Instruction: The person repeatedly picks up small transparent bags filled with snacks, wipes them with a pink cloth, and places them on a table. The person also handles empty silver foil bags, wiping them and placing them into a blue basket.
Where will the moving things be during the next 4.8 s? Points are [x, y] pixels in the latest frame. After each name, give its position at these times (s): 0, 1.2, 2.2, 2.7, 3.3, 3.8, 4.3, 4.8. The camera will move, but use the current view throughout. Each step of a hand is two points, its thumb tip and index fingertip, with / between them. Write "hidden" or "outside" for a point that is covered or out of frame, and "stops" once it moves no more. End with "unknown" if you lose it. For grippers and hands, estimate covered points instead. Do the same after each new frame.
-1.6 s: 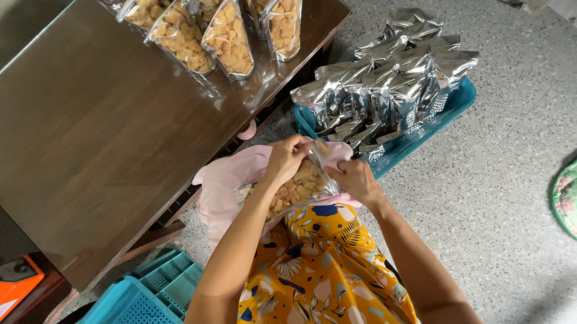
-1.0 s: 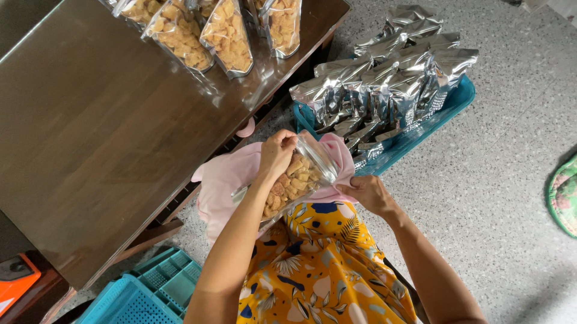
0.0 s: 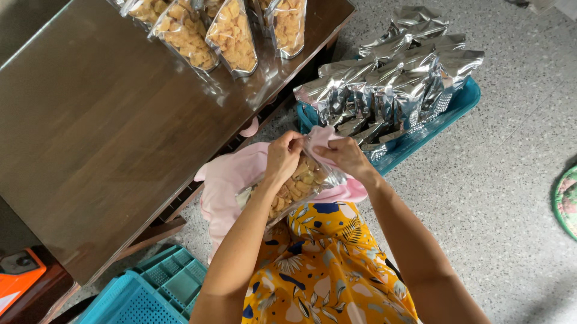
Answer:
pink cloth: [243, 173] [245, 168] [247, 170] [250, 169] [251, 167] [334, 182] [284, 187] [284, 187]
clear-front foil snack bag: [298, 182] [298, 184] [302, 180] [303, 181] [302, 180] [291, 204] [206, 131] [200, 72]
left hand: [302, 140]/[301, 138] [321, 151]/[313, 136] [311, 141]/[311, 138] [312, 139]/[311, 138] [308, 136]/[308, 135] [308, 169]/[301, 169] [163, 118]/[163, 109] [167, 63]/[166, 55]
right hand: [318, 151]/[323, 158] [324, 157]/[332, 146] [334, 170]/[336, 170] [345, 173]/[346, 172] [333, 157]/[337, 151] [350, 178]/[359, 177] [225, 94]/[216, 87] [203, 34]/[185, 26]

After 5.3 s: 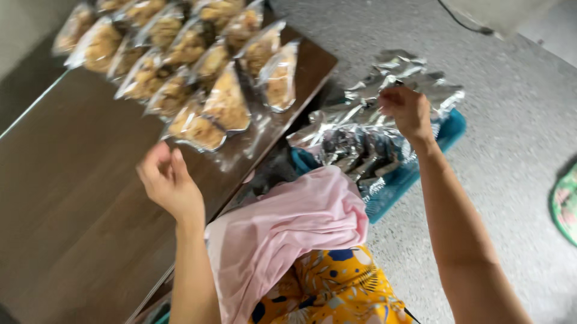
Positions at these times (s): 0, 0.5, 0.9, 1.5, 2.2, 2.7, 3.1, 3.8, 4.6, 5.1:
pink cloth: [288, 225] [288, 225] [288, 225] [288, 225] [302, 220] [349, 213] [334, 228] [316, 228] [312, 230] [340, 220]
clear-front foil snack bag: hidden hidden [399, 123] [388, 157] [254, 216] [279, 215] [303, 211] [295, 214] [289, 221] [298, 226]
left hand: [189, 153]/[177, 147] [355, 173]/[348, 165] [356, 177]/[353, 172] [379, 182]/[359, 148] [214, 238]/[227, 226] [243, 238]/[251, 229] [273, 236]/[275, 226] [270, 239]/[267, 227] [277, 239]/[275, 230] [284, 248]/[287, 250]
right hand: [382, 100]/[380, 95] [409, 126]/[400, 116] [398, 120]/[394, 110] [398, 146]/[392, 149] [351, 174]/[350, 195] [431, 186]/[410, 181] [388, 247]/[383, 238] [359, 173]/[350, 169] [311, 187]/[308, 182] [429, 213]/[398, 193]

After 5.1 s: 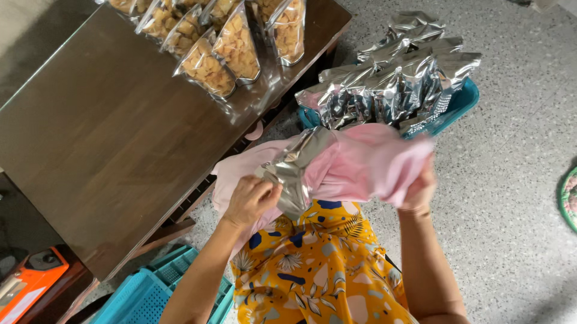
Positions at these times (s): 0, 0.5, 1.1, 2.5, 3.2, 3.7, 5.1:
pink cloth: [334, 171] [317, 180] [303, 170] [246, 176] [241, 175] [234, 181] [235, 180]
clear-front foil snack bag: [293, 169] [284, 183] [285, 165] [298, 176] stops
left hand: [278, 189]/[280, 189] [268, 203]/[271, 203] [277, 204]/[274, 197] [309, 143]/[309, 133] [303, 138]/[302, 134] [302, 142]/[308, 136] [321, 149]/[311, 130]
right hand: [417, 162]/[391, 144] [291, 147]/[291, 145] [294, 195]/[289, 185] [331, 168]/[332, 162] [335, 173]/[341, 175] [317, 145]/[319, 140] [330, 165]/[336, 146]

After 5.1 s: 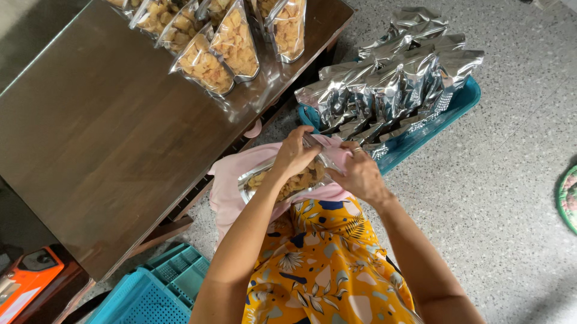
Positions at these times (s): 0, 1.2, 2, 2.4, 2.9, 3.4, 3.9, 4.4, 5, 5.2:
pink cloth: [233, 180] [241, 179] [293, 177] [287, 192] [290, 184] [288, 175] stops
clear-front foil snack bag: [293, 178] [294, 181] [243, 156] [85, 76] [65, 15] [88, 8] stops
clear-front foil snack bag: hidden hidden hidden hidden hidden hidden [406, 73] [411, 99] [320, 105] [293, 130]
left hand: [321, 150]/[311, 129] [307, 135]/[307, 136] [221, 138]/[222, 134] [16, 76]/[14, 82] [18, 2]/outside unknown
right hand: [330, 166]/[336, 147] [332, 170]/[337, 169] [352, 137]/[351, 135] [331, 145]/[329, 148] [341, 141]/[339, 148] [354, 119]/[357, 115] [391, 86]/[381, 69] [407, 96]/[408, 96] [345, 100]/[335, 107] [361, 125]/[369, 130]

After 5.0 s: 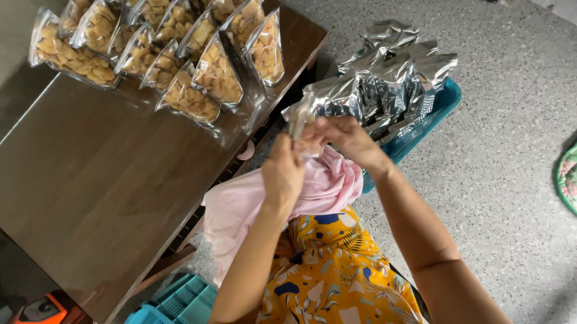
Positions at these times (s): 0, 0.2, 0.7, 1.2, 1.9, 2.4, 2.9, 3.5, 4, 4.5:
pink cloth: [293, 193] [293, 193] [328, 198] [314, 210] [338, 195] [341, 208] [293, 199] [296, 201] [292, 221] [288, 204]
clear-front foil snack bag: [304, 131] [281, 156] [281, 189] [288, 181] [281, 185] [297, 190] [277, 201] [278, 197] [289, 186] [281, 190]
left hand: [293, 149]/[289, 143] [245, 168]/[246, 175] [252, 216]/[247, 207] [266, 215]/[267, 204] [255, 217]/[262, 211] [269, 219]/[263, 203] [269, 205]/[273, 201] [267, 202]/[271, 200] [263, 200]/[266, 198] [270, 223]/[272, 224]
right hand: [325, 123]/[319, 130] [347, 140]/[356, 143] [396, 160]/[373, 161] [380, 182]/[351, 181] [441, 177]/[429, 161] [416, 183]/[399, 173] [280, 191]/[281, 181] [311, 210]/[308, 186] [339, 153]/[334, 148] [310, 234]/[305, 225]

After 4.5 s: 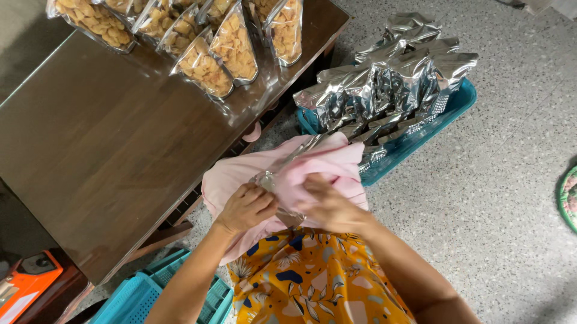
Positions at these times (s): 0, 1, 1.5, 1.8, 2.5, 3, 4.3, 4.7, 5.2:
pink cloth: [293, 184] [297, 173] [326, 182] [308, 211] [307, 206] stops
clear-front foil snack bag: [287, 171] [279, 188] [276, 195] [291, 184] [297, 179] [296, 177] [296, 179] [296, 179] [301, 177]
left hand: [272, 203]/[274, 204] [267, 199]/[269, 197] [280, 177]/[292, 169] [310, 151]/[313, 139] [297, 140]/[303, 132] [300, 134]/[301, 132] [310, 142]/[303, 132] [301, 140]/[304, 134] [303, 138]/[303, 137]
right hand: [312, 217]/[307, 207] [292, 168]/[292, 150] [417, 143]/[387, 130] [332, 176]/[331, 173] [311, 146]/[314, 143] [340, 175]/[342, 176] [320, 142]/[325, 139] [317, 144]/[321, 143] [328, 160]/[332, 161]

